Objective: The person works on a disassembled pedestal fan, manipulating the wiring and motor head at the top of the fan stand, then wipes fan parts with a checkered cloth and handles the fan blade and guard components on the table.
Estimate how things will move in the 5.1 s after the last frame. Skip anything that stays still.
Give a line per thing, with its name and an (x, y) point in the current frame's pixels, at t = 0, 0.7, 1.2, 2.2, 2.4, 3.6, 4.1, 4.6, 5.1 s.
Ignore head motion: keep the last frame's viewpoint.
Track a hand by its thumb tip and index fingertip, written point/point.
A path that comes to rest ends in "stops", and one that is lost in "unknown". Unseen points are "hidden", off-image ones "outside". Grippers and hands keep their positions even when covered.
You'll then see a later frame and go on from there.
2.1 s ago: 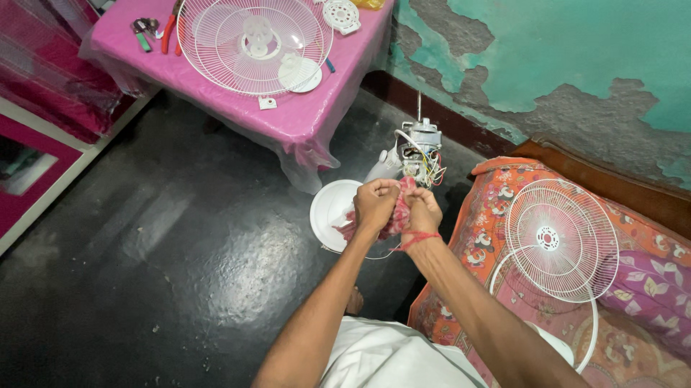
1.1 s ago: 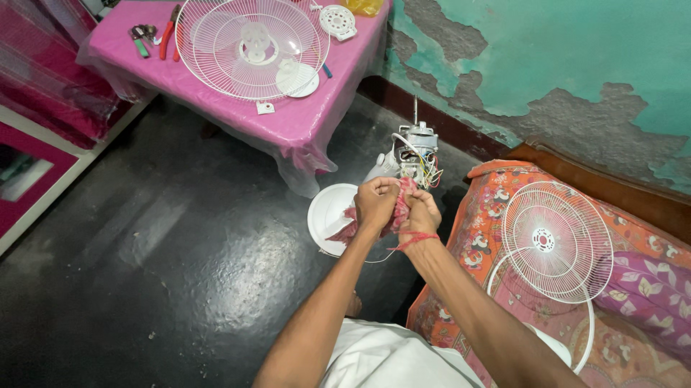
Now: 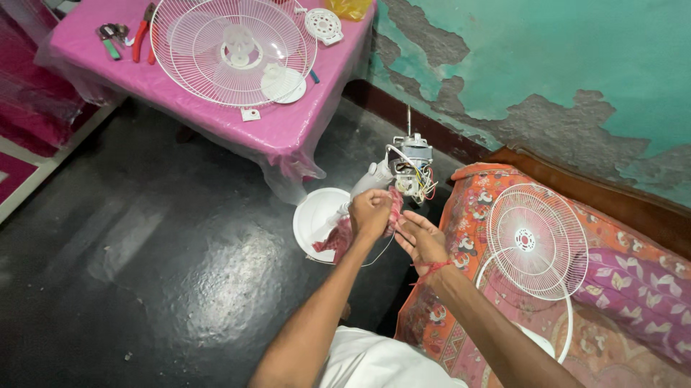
red checkered cloth: (345, 233) (346, 242) (348, 238) (346, 243) (348, 242) (388, 214) (380, 227) (396, 239) (390, 235)
left hand: (389, 196)/(387, 194) (397, 198)/(396, 192) (403, 202)/(401, 194) (398, 196)/(396, 193) (402, 194)/(398, 194) (386, 205)/(388, 199) (391, 207)/(388, 200) (394, 210)/(384, 205) (395, 203)/(395, 211)
right hand: (403, 219)/(403, 209) (401, 217)/(401, 204) (407, 222)/(405, 205) (401, 219)/(399, 203) (404, 217)/(400, 201) (395, 219)/(393, 208) (396, 203)/(393, 198) (421, 207)/(417, 204) (407, 199)/(404, 191)

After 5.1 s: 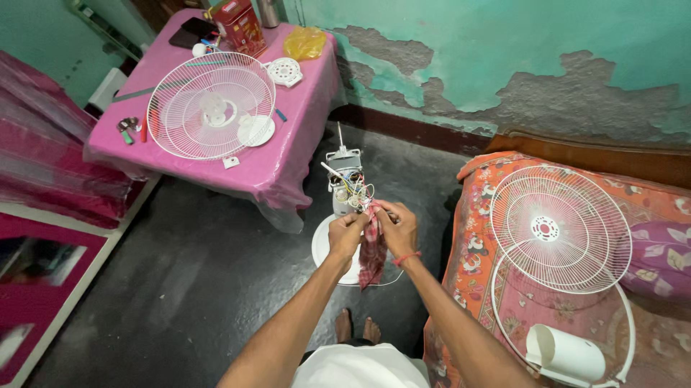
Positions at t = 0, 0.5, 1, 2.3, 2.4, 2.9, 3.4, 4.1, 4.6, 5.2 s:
red checkered cloth: (373, 247) (381, 242) (380, 251) (230, 168) (220, 148) (212, 128) stops
left hand: (367, 214)/(370, 222) (368, 212)/(371, 222) (368, 212)/(371, 220) (171, 182)/(173, 171) (164, 189)/(166, 179) (187, 183)/(193, 175) (258, 188)/(268, 182) (321, 207)/(324, 199) (321, 210)/(324, 202) (298, 216)/(301, 206)
right hand: (376, 207)/(374, 200) (389, 204)/(388, 197) (388, 221)/(381, 216) (228, 127)/(223, 124) (219, 100)/(221, 89) (285, 127)/(289, 118) (463, 172)/(465, 165) (403, 219)/(407, 200) (393, 219)/(401, 190) (410, 190)/(409, 173)

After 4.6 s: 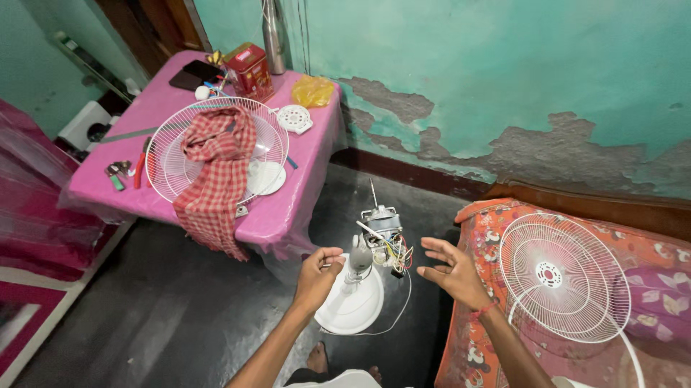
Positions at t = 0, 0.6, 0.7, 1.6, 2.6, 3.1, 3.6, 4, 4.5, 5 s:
red checkered cloth: (217, 175) (217, 175) (217, 175) (217, 175) (205, 160) (216, 142) (273, 239) (373, 283) (411, 249) (406, 273)
left hand: (340, 262)/(341, 252) (314, 268)/(315, 257) (305, 264)/(306, 253) (240, 234)/(228, 225) (189, 177)/(185, 177) (166, 122)/(150, 106) (262, 192)/(260, 174) (310, 224)/(317, 216) (312, 231)/(317, 224) (306, 224)/(311, 217)
right hand: (419, 271)/(423, 240) (436, 241)/(432, 224) (428, 232)/(426, 218) (354, 236)/(351, 227) (388, 266)/(392, 255) (233, 158)/(236, 139) (271, 194)/(296, 170) (386, 230)/(402, 208) (402, 221)/(408, 203) (419, 222)/(427, 202)

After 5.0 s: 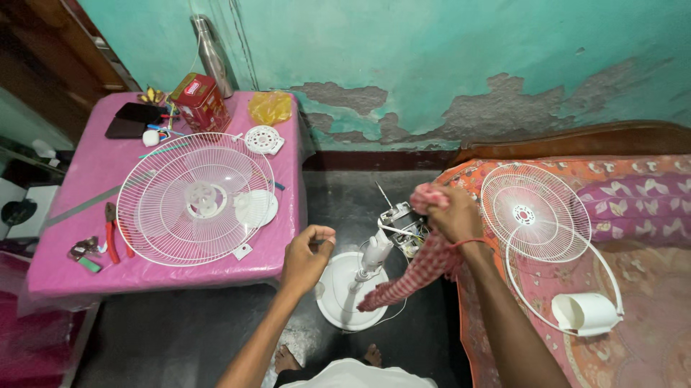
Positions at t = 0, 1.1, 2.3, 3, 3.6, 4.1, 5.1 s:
red checkered cloth: (426, 253) (356, 268) (375, 243) (372, 222) (373, 232) (377, 226) (375, 226)
left hand: (331, 241)/(331, 232) (355, 258)/(356, 245) (375, 241)/(373, 236) (383, 206)/(387, 198) (399, 204)/(405, 206) (385, 211)/(393, 213) (393, 212)/(392, 205)
right hand: (429, 206)/(430, 186) (350, 265)/(357, 246) (507, 254)/(514, 235) (533, 241)/(536, 221) (518, 217)/(520, 206) (529, 264)/(514, 240) (516, 271)/(499, 246)

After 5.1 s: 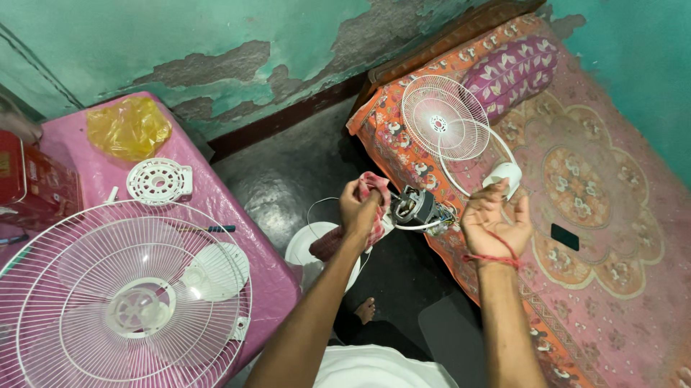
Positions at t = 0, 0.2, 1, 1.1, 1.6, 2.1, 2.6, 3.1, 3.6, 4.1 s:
red checkered cloth: (369, 210) (356, 211) (452, 190) (581, 224) (484, 287) (275, 308) outside outside outside outside
left hand: (375, 187)/(369, 180) (365, 182)/(362, 179) (432, 182)/(405, 168) (543, 223)/(510, 201) (425, 236)/(420, 226) (186, 338)/(181, 335) outside outside (110, 345)/(109, 334) outside
right hand: (526, 194)/(507, 180) (502, 193)/(482, 181) (470, 125)/(457, 117) (467, 121)/(453, 115) (444, 172)/(416, 165) (290, 255)/(268, 255) (100, 331)/(49, 301) (343, 223)/(332, 210) (396, 203)/(385, 194) (395, 214)/(382, 209)

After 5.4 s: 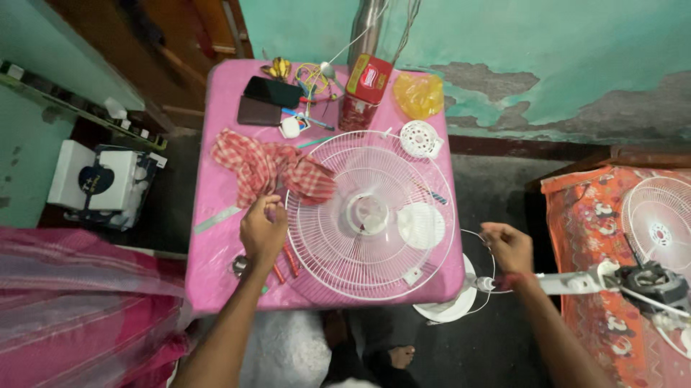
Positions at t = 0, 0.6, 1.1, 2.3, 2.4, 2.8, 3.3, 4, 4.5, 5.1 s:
blue-handled screwdriver: (433, 194) (430, 198) (588, 319) (471, 292) (446, 282) (473, 309) (512, 350) outside outside outside
small white plastic cover plate: (412, 276) (412, 276) (412, 276) (412, 276) (412, 276) (405, 274) (499, 336) outside (685, 333) (677, 330)
left hand: (280, 208)/(275, 199) (303, 223)/(302, 213) (404, 247)/(407, 236) (331, 289)/(334, 280) (326, 291)/(328, 284) (348, 291)/(353, 285) (418, 289)/(422, 284) (585, 330)/(571, 323) (594, 300)/(580, 297) (586, 303)/(576, 300)
right hand: (487, 229)/(483, 225) (440, 208)/(441, 205) (593, 319)/(584, 312) (433, 283)/(445, 262) (412, 278)/(426, 258) (386, 277)/(398, 260) (464, 327)/(481, 316) (623, 344)/(654, 338) (613, 319)/(637, 309) (607, 319)/(596, 314)

